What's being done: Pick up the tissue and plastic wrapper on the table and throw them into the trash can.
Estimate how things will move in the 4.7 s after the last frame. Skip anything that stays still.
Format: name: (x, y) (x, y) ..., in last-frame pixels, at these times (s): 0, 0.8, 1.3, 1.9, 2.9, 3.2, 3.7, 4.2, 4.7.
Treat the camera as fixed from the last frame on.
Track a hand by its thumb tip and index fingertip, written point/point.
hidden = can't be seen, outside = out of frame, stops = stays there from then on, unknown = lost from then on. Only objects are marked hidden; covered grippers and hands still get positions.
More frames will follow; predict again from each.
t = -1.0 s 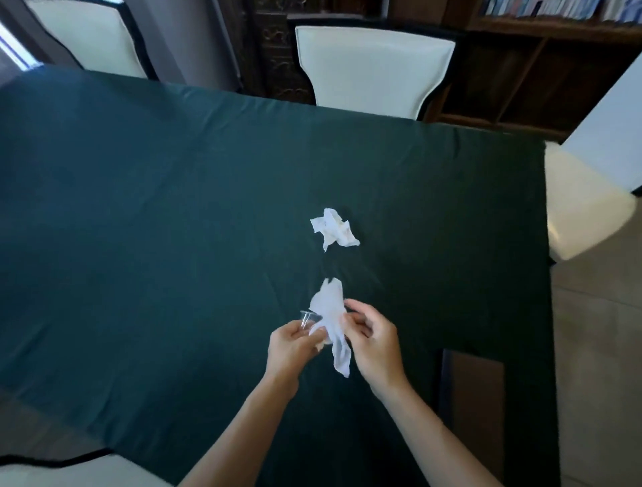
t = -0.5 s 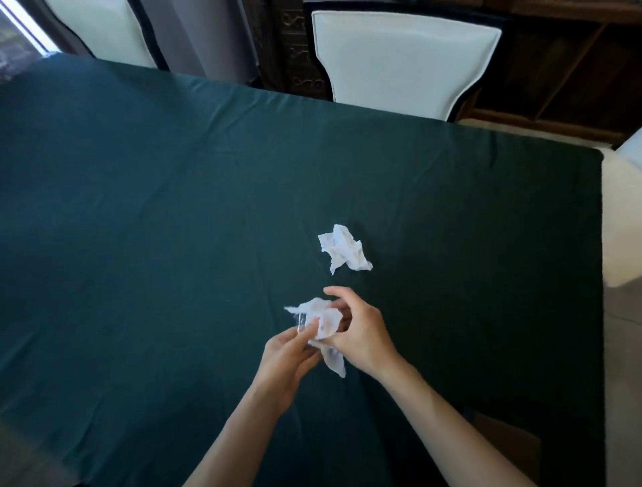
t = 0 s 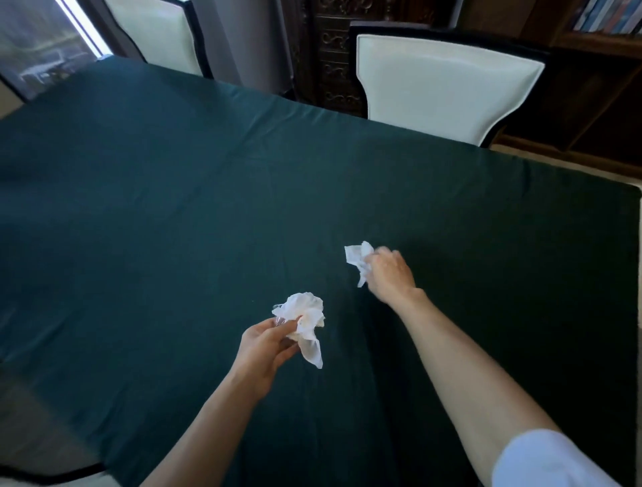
white tissue with clear plastic wrapper: (303, 319) outside hidden outside outside outside outside outside outside
crumpled white tissue: (361, 261) outside hidden hidden hidden hidden hidden hidden hidden
left hand: (299, 324)/(303, 328) outside unknown
right hand: (374, 277)/(370, 268) outside unknown

